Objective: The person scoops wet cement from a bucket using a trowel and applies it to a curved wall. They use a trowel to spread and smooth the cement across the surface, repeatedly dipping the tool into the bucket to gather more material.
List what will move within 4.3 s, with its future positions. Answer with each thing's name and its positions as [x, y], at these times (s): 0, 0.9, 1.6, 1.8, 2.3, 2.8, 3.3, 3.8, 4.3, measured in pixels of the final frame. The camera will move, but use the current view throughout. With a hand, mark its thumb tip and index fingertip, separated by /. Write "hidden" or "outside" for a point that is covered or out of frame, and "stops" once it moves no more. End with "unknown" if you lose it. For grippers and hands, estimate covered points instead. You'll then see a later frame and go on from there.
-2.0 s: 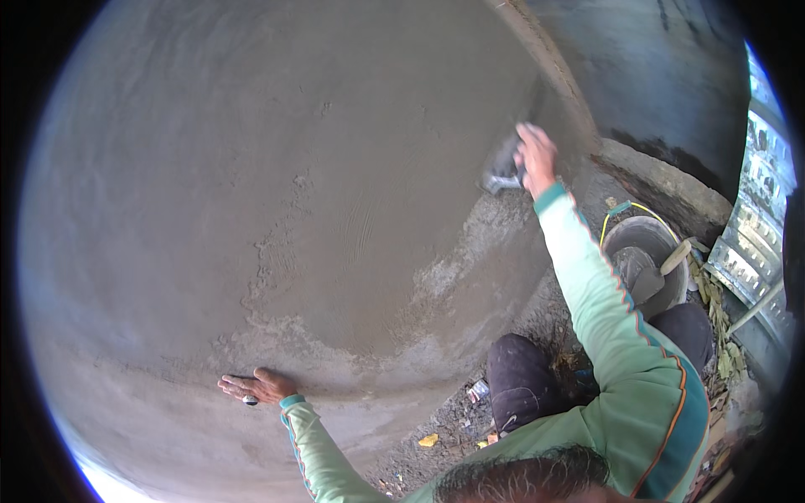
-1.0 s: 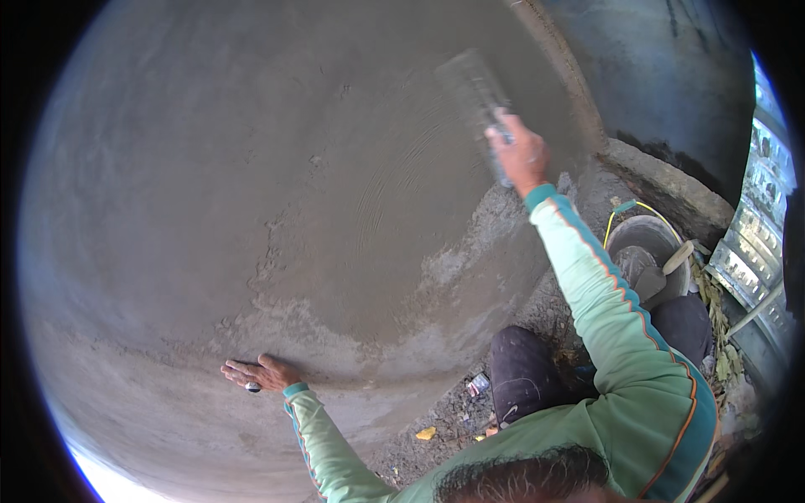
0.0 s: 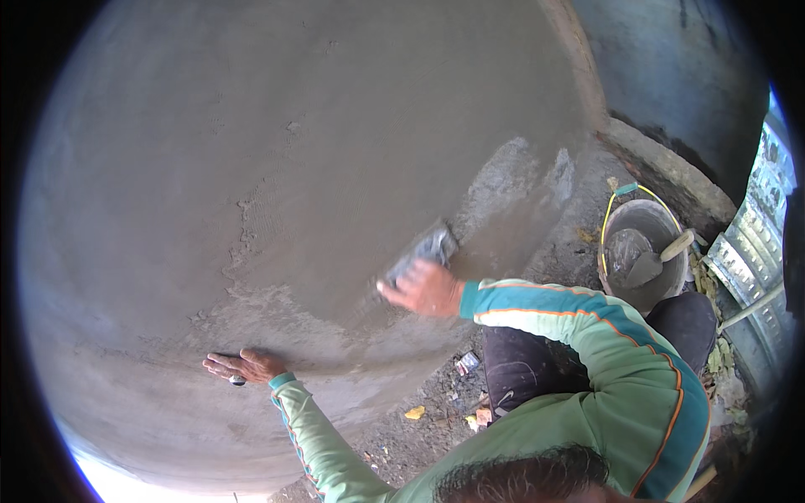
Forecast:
rectangular steel finishing trowel: [405, 274] [404, 202] [492, 128] [428, 163] [470, 120] [487, 155] [474, 294] [553, 269] [601, 244]
left hand: [244, 352]/[208, 355] [243, 363]/[208, 360] [250, 357]/[211, 358] [252, 356]/[213, 357] [439, 420]/[408, 421] [482, 432]/[488, 418] [517, 326]/[530, 309] [572, 273]/[577, 269] [606, 259]/[591, 259]
right hand: [398, 294]/[380, 286] [400, 219]/[399, 187] [494, 118]/[493, 100] [437, 171]/[439, 142] [465, 118]/[472, 96] [490, 150]/[492, 141] [489, 293]/[468, 280] [607, 248]/[609, 241] [677, 238]/[666, 219]

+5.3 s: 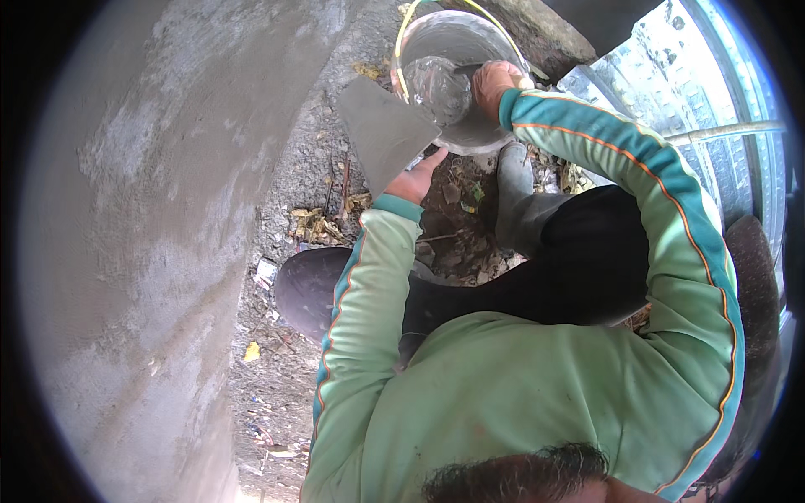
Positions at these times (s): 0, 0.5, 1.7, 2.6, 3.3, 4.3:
rectangular steel finishing trowel: [387, 131] [399, 126] [407, 98] hidden hidden hidden
small wooden-handled scoop trowel: [463, 91] [485, 104] [494, 26] [465, 136] [476, 96] [478, 88]
left hand: [435, 140]/[412, 121] [423, 135]/[424, 114] [373, 123]/[397, 103] unknown
right hand: [487, 97]/[496, 91] [508, 118]/[506, 117] [525, 46]/[516, 23] [423, 151]/[395, 143] [443, 100]/[417, 94] [462, 92]/[434, 82]

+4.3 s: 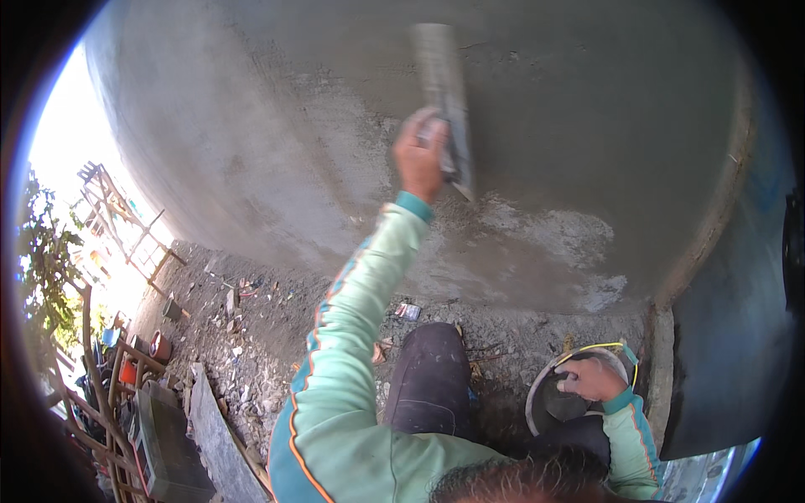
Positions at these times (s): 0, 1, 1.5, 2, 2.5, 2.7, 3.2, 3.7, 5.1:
rectangular steel finishing trowel: [444, 111] [465, 204] [488, 68] [583, 213] [429, 13] [505, 27] [596, 104] [554, 283] [387, 90]
small wooden-handled scoop trowel: [566, 395] [567, 397] [566, 394] [570, 397] [568, 392] [565, 385] [567, 388] [571, 392] [592, 410]
left hand: [443, 124]/[434, 113] [462, 218]/[455, 207] [486, 58]/[461, 52] [571, 238]/[565, 215] [421, 1]/outside [520, 11]/outside [593, 129]/[587, 99] [545, 301]/[542, 283] [487, 353]/[496, 338]
right hand: [561, 389]/[562, 374] [562, 387]/[563, 370] [556, 384]/[555, 368] [561, 389]/[563, 372] [551, 382]/[551, 365] [550, 379]/[550, 362] [549, 379]/[549, 363] [554, 383]/[557, 373] [393, 106]/[408, 80]

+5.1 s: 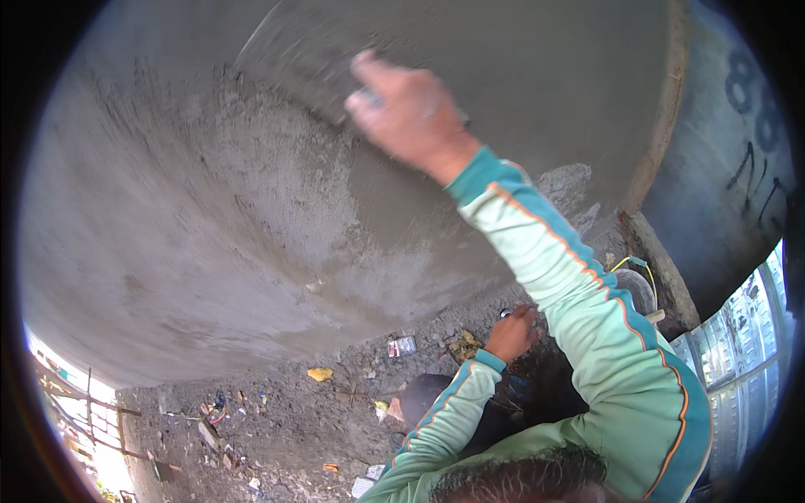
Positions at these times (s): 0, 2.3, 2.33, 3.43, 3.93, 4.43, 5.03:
rectangular steel finishing trowel: [340, 82] [414, 213] [413, 211] [589, 17] outside outside [591, 18]
left hand: [533, 334]/[530, 316] [563, 353]/[557, 333] [562, 352]/[555, 330] [568, 355]/[563, 333] [575, 362]/[574, 337] [562, 355]/[556, 335] [557, 358]/[550, 340]
right hand: [357, 101]/[365, 62] [400, 231]/[371, 222] [400, 225]/[369, 216] outside outside outside [616, 32]/[609, 8]

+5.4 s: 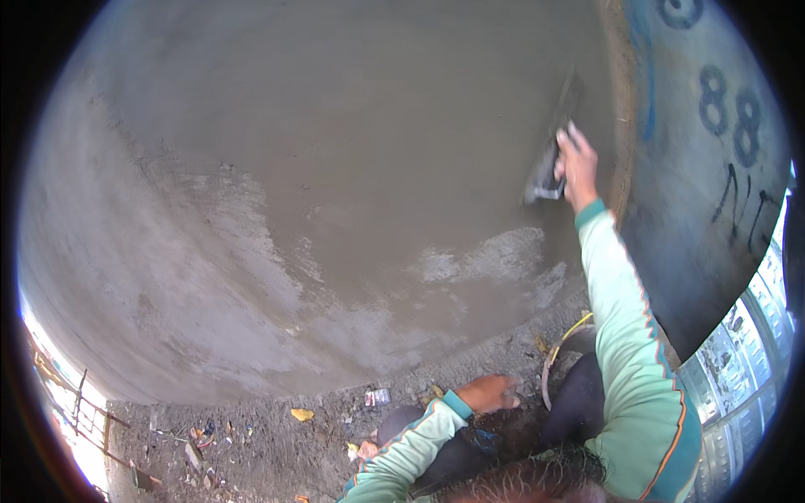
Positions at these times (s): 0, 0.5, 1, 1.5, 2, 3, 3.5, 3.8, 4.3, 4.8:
rectangular steel finishing trowel: [556, 141] [352, 60] [288, 65] [536, 53] [535, 124] [486, 133] [548, 263] [501, 180] [521, 132] [569, 248]
left hand: [513, 401]/[515, 380] [506, 385]/[508, 366] [499, 381]/[494, 367] [498, 383]/[495, 367] [510, 388]/[508, 371] [499, 394]/[496, 376] [509, 392]/[503, 375] [513, 398]/[508, 380] [505, 395]/[501, 379] [514, 397]/[508, 379]
right hand: [556, 138]/[563, 129] [312, 20]/outside [293, 61]/[278, 55] [550, 59]/[545, 35] [542, 119]/[548, 105] [494, 155]/[503, 123] [557, 253]/[563, 250] [493, 196]/[505, 168] [519, 153]/[529, 123] [566, 243]/[576, 237]

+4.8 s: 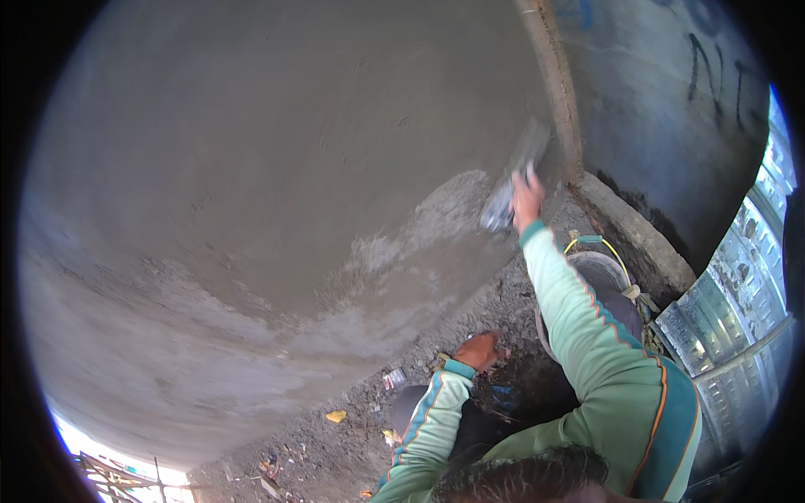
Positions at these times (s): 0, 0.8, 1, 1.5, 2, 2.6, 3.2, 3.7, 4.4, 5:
rectangular steel finishing trowel: [516, 179] [279, 306] [319, 296] [536, 193] [269, 202] [235, 272] [332, 95] [200, 270] [454, 72] [339, 70]
left hand: [505, 356]/[496, 336] [521, 352]/[519, 329] [506, 361]/[502, 342] [510, 366]/[502, 350] [511, 363]/[505, 347] [500, 366]/[493, 354] [496, 371]/[488, 361] [496, 382]/[491, 364] [493, 375]/[487, 355] [507, 366]/[499, 351]
right hand: [510, 174]/[521, 163] [283, 314]/[256, 306] [325, 300]/[297, 293] [529, 177]/[536, 171] [267, 202]/[259, 162] [252, 274]/[226, 270] [343, 102]/[333, 75] [223, 270]/[213, 247] [450, 77]/[461, 47] [318, 52]/[330, 27]

